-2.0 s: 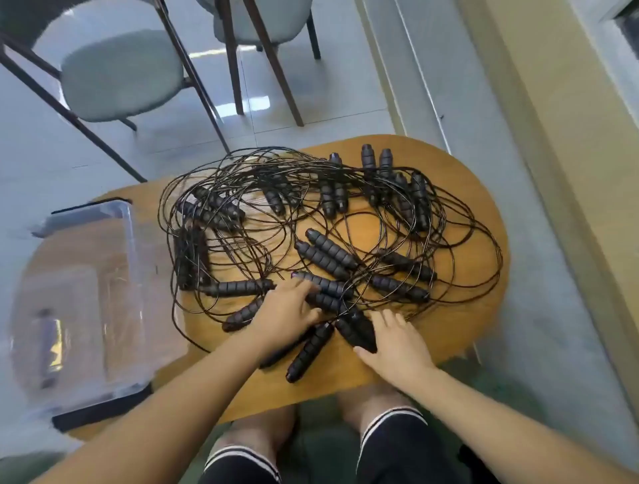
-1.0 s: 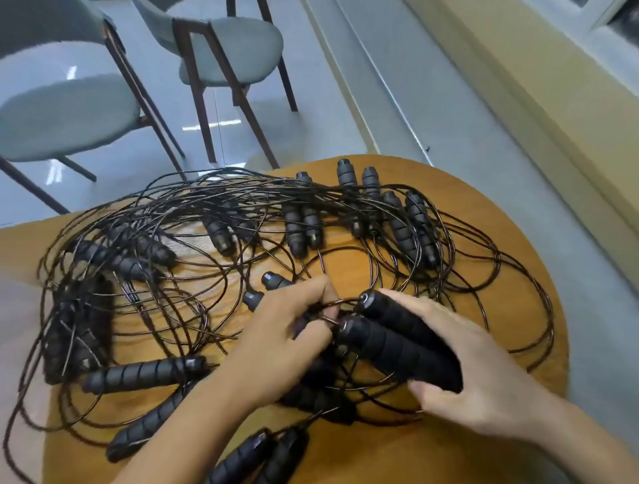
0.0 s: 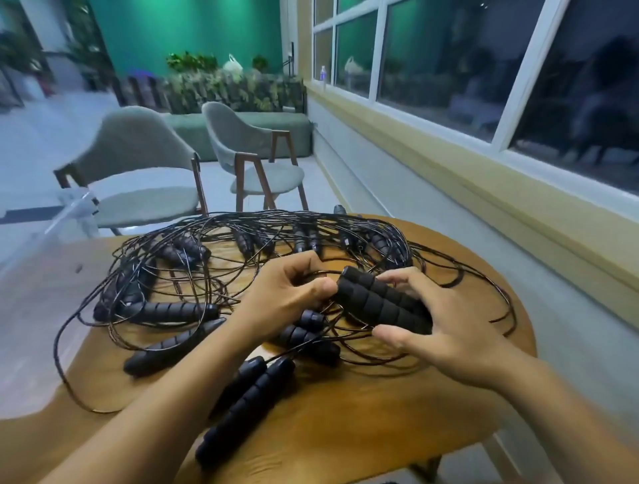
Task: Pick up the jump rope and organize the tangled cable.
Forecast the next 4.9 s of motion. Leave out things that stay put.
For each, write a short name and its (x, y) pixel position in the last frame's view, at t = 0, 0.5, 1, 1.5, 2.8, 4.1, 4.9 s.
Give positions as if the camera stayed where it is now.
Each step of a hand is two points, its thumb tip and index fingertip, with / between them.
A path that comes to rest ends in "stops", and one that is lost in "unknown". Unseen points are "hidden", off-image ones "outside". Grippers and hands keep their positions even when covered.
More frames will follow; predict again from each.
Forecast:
black jump rope with foam handles: (382, 302) (374, 229) (342, 201) (355, 225) (387, 188) (346, 295) (384, 206)
left hand: (342, 277)/(324, 288) (309, 189)/(325, 211) (336, 213)/(347, 218) (336, 239)/(313, 248) (346, 215)/(350, 240) (349, 262)/(334, 251) (324, 203)/(338, 184)
right hand: (380, 335)/(374, 284) (382, 224)/(350, 225) (335, 206)/(342, 186) (344, 249)/(345, 207) (392, 195)/(385, 166) (372, 299)/(335, 293) (375, 232)/(379, 182)

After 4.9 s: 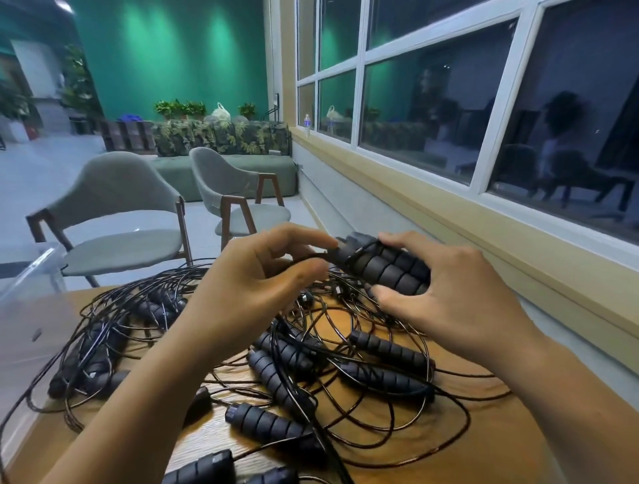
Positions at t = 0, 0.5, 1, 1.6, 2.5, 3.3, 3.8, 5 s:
black jump rope with foam handles: (384, 267) (378, 341) (386, 235) (379, 265) (390, 170) (388, 204) (312, 355) (235, 308)
left hand: (320, 267)/(335, 247) (340, 279)/(337, 288) (353, 282)/(361, 288) (344, 290)/(345, 290) (345, 195)/(346, 198) (347, 210)/(341, 215) (303, 343)/(275, 317) (187, 364)/(190, 373)
right hand: (374, 294)/(376, 239) (422, 360)/(366, 322) (405, 249)/(367, 230) (368, 286)/(379, 223) (366, 197)/(406, 127) (359, 234)/(378, 175) (312, 404)/(318, 327) (221, 351)/(251, 300)

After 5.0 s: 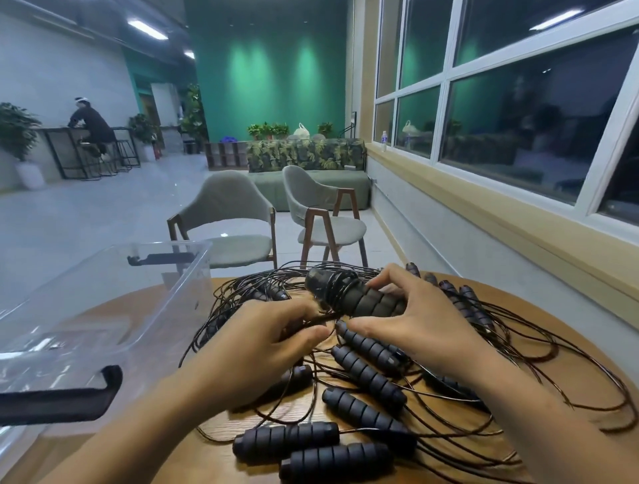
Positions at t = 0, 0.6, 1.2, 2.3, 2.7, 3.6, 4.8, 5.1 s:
black jump rope with foam handles: (359, 296) (338, 381) (353, 293) (346, 364) (332, 392) (376, 259) (331, 372) (340, 304)
left hand: (329, 331)/(329, 338) (324, 350)/(323, 344) (317, 311)/(321, 339) (339, 346)/(327, 345) (332, 340)/(319, 349) (339, 322)/(346, 322) (326, 328)/(332, 334) (305, 321)/(302, 334)
right hand: (348, 327)/(366, 293) (357, 400)/(342, 360) (377, 328)/(341, 304) (343, 384)/(344, 347) (359, 412)/(343, 371) (376, 277)/(397, 262) (360, 390)/(335, 359) (369, 325)/(338, 308)

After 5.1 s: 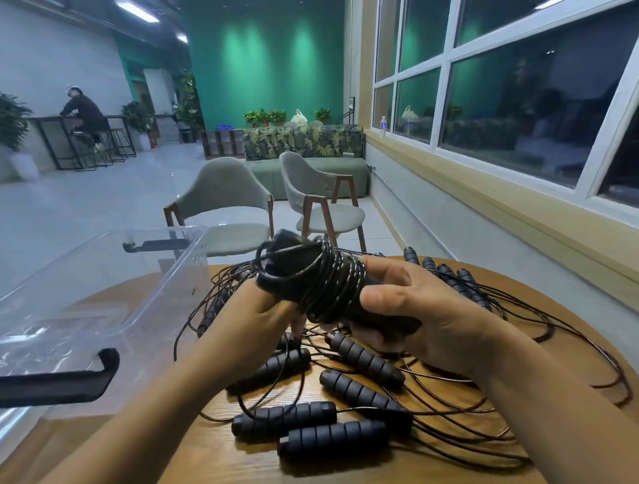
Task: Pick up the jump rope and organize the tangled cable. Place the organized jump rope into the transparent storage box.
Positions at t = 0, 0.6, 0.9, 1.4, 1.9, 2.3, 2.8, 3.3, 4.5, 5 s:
black jump rope with foam handles: (334, 284) (352, 267) (341, 273) (320, 274) (283, 289) (244, 269) (176, 230) (127, 229) (158, 299) (152, 298)
left hand: (300, 303)/(298, 315) (333, 309)/(345, 311) (321, 317)/(342, 309) (307, 278)/(315, 282) (277, 246)/(307, 275) (242, 244)/(251, 240) (168, 242)/(182, 213) (123, 258)/(136, 221) (145, 314)/(156, 292) (147, 300)/(159, 271)
right hand: (362, 301)/(333, 289) (338, 294)/(361, 244) (327, 310)/(349, 255) (341, 311)/(330, 255) (319, 318)/(282, 293) (272, 284)/(287, 246) (178, 256)/(182, 212) (140, 260)/(123, 202) (155, 263)/(170, 228) (152, 258)/(172, 229)

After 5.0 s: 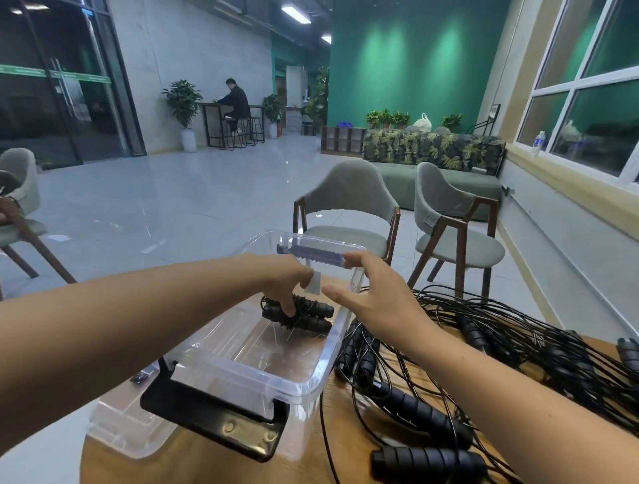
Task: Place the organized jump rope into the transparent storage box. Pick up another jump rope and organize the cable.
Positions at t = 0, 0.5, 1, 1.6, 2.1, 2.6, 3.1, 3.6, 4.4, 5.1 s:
left hand: (292, 312)/(305, 282) (361, 268)/(357, 263) (551, 458)/(538, 426) outside outside outside outside outside outside outside
right hand: (326, 285)/(344, 251) (405, 316)/(409, 281) outside/(586, 448) outside outside outside outside outside outside outside

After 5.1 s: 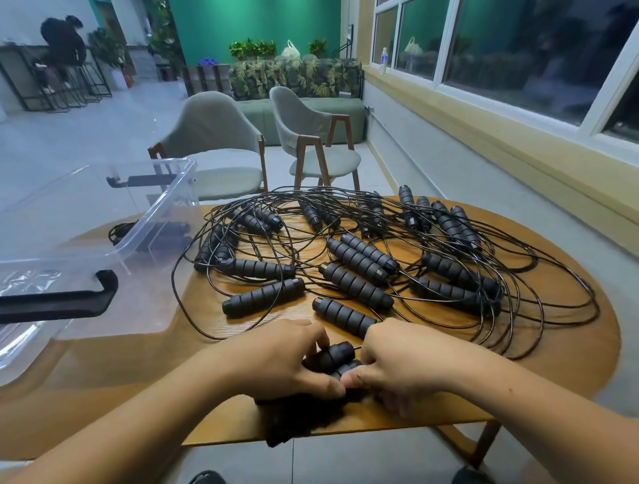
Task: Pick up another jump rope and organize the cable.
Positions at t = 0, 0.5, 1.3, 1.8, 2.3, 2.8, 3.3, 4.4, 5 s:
black jump rope with foam handles: (318, 371) (325, 366) (338, 272) (400, 240) (601, 99) outside (473, 78) (336, 211) (329, 246)
left hand: (341, 389)/(336, 343) (338, 401)/(328, 350) (366, 281)/(357, 260) (371, 182)/(395, 192) (528, 127)/(529, 138) (567, 84)/(565, 124) (410, 130)/(413, 165) (265, 167)/(300, 188) (288, 200)/(285, 214)
right hand: (341, 375)/(372, 385) (342, 362)/(374, 381) (311, 339)/(300, 280) (394, 285)/(365, 261) outside/(542, 139) outside (473, 34)/(453, 81) (337, 192)/(301, 211) (319, 240)/(304, 259)

